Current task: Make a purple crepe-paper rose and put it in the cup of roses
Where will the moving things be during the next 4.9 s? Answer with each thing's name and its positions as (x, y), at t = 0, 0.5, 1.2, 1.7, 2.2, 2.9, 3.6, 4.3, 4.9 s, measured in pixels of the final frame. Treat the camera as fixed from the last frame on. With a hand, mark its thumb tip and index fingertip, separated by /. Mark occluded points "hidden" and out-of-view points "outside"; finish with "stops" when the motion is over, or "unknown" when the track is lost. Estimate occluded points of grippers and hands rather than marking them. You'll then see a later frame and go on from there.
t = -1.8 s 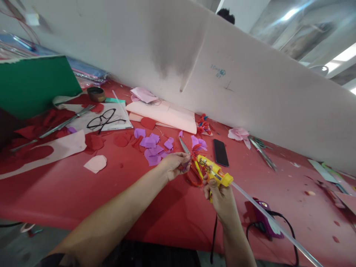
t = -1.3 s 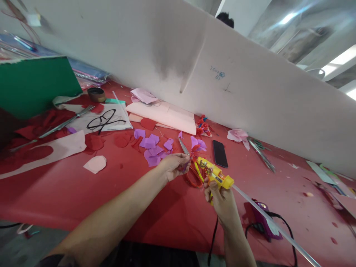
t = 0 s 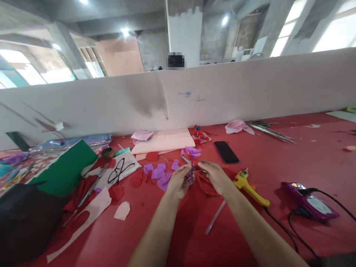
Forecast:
purple crepe-paper rose: (192, 154) (196, 155) (198, 157) (202, 158) (200, 157) (198, 157) (193, 156) stops
left hand: (192, 166)/(191, 167) (196, 168)/(193, 168) (194, 169)/(195, 168) (196, 170)/(197, 170) (195, 171)/(196, 171) (195, 171)/(196, 171) (197, 169)/(194, 167) stops
right hand: (199, 164)/(196, 165) (197, 166)/(196, 165) (197, 168)/(197, 168) (198, 167)/(201, 171) (199, 168)/(200, 168) (198, 168)/(199, 169) (199, 165)/(198, 166) (199, 165)/(198, 167) (202, 164)/(201, 166)

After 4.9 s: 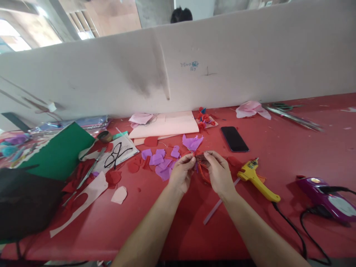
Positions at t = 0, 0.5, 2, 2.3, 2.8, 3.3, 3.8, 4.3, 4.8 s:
yellow hot glue gun: (251, 175) (251, 175) (249, 174) (252, 174) (267, 162) (227, 170) stops
purple crepe-paper rose: (193, 144) (200, 144) (186, 141) (189, 139) (190, 140) (196, 142) stops
left hand: (198, 159)/(193, 156) (200, 159)/(198, 156) (192, 155)/(188, 154) (191, 155)/(189, 154) (193, 155)/(192, 156) (198, 159)/(197, 160) stops
right hand: (205, 153)/(203, 156) (203, 155)/(203, 154) (244, 172)/(241, 163) (257, 184)/(258, 173) (256, 168)/(254, 169) (223, 178)/(220, 181) (221, 174)/(221, 181) (221, 175)/(221, 184) (222, 174)/(222, 184)

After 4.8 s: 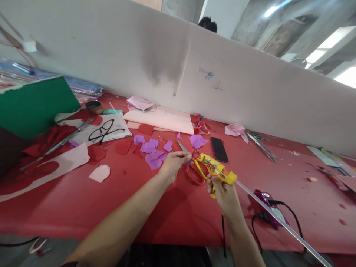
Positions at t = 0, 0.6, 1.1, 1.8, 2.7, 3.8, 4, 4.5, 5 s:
yellow hot glue gun: (217, 170) (229, 175) (227, 178) stops
purple crepe-paper rose: (198, 142) (191, 137) (194, 139) (196, 141) (198, 143) (195, 142) (194, 142) (196, 144) (190, 140)
right hand: (211, 174)/(207, 183) (227, 179)/(229, 179) (198, 147)/(193, 150) (198, 152)/(195, 150) (193, 155)/(191, 154) (196, 155)/(193, 152) (196, 155)/(193, 152) (195, 156)/(192, 153) (190, 161)/(187, 165)

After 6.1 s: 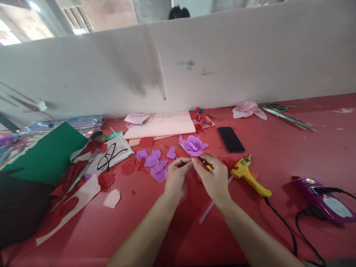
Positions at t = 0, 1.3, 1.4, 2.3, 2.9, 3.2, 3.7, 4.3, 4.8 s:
left hand: (196, 163)/(191, 162) (190, 163)/(192, 161) (192, 163)/(192, 161) (199, 165)/(194, 163) (189, 159)/(189, 160) (181, 154)/(185, 160) (196, 161)/(196, 166) (200, 164)/(201, 164) (198, 161)/(199, 160)
right hand: (195, 159)/(195, 158) (195, 165)/(190, 161) (194, 166)/(187, 159) (193, 158)/(194, 159) (192, 159)/(192, 160) (196, 156)/(195, 159) (197, 156)/(196, 157) (196, 156)/(194, 159) (195, 158)/(197, 154)

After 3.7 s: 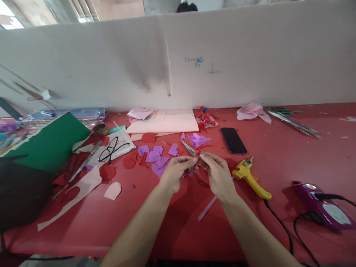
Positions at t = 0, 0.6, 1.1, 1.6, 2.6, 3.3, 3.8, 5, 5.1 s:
yellow hot glue gun: (246, 173) (246, 173) (246, 173) (246, 173) (245, 172) (237, 154) (211, 159) stops
purple crepe-paper rose: (198, 141) (200, 141) (199, 141) (196, 141) (190, 144) (183, 135) (185, 137) (188, 137) (188, 138)
left hand: (199, 159)/(199, 164) (203, 163)/(204, 162) (201, 159)/(202, 158) (199, 160)/(198, 159) (193, 155)/(192, 152) (187, 151)/(185, 148) (187, 152)/(184, 151) stops
right hand: (201, 154)/(199, 155) (200, 154)/(197, 157) (198, 156)/(200, 152) (202, 154)/(199, 154) (255, 186)/(256, 173) (225, 157)/(223, 160) (205, 165)/(204, 168) (208, 162)/(208, 171) (208, 161)/(208, 171)

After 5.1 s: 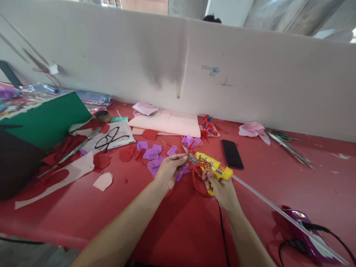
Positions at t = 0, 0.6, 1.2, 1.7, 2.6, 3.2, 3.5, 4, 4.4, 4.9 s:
yellow hot glue gun: (213, 168) (226, 172) (248, 192) (252, 195) stops
purple crepe-paper rose: (191, 142) (189, 141) (197, 143) (202, 148) (208, 152) (197, 146) (199, 146) (205, 152) (205, 152) (210, 157)
left hand: (189, 158)/(188, 156) (187, 157)/(186, 155) (191, 160)/(191, 158) (195, 165)/(194, 161) (202, 168)/(201, 165) (195, 163)/(194, 161) (199, 165)/(197, 162) (200, 168)/(200, 166) (200, 167)/(199, 166) (200, 171)/(202, 169)
right hand: (208, 170)/(205, 180) (218, 176)/(217, 183) (240, 182)/(237, 176) (201, 162)/(201, 161) (202, 161)/(201, 162) (216, 169)/(214, 173) (204, 162)/(205, 163) (202, 162)/(202, 160) (201, 164)/(202, 161) (198, 161)/(198, 163)

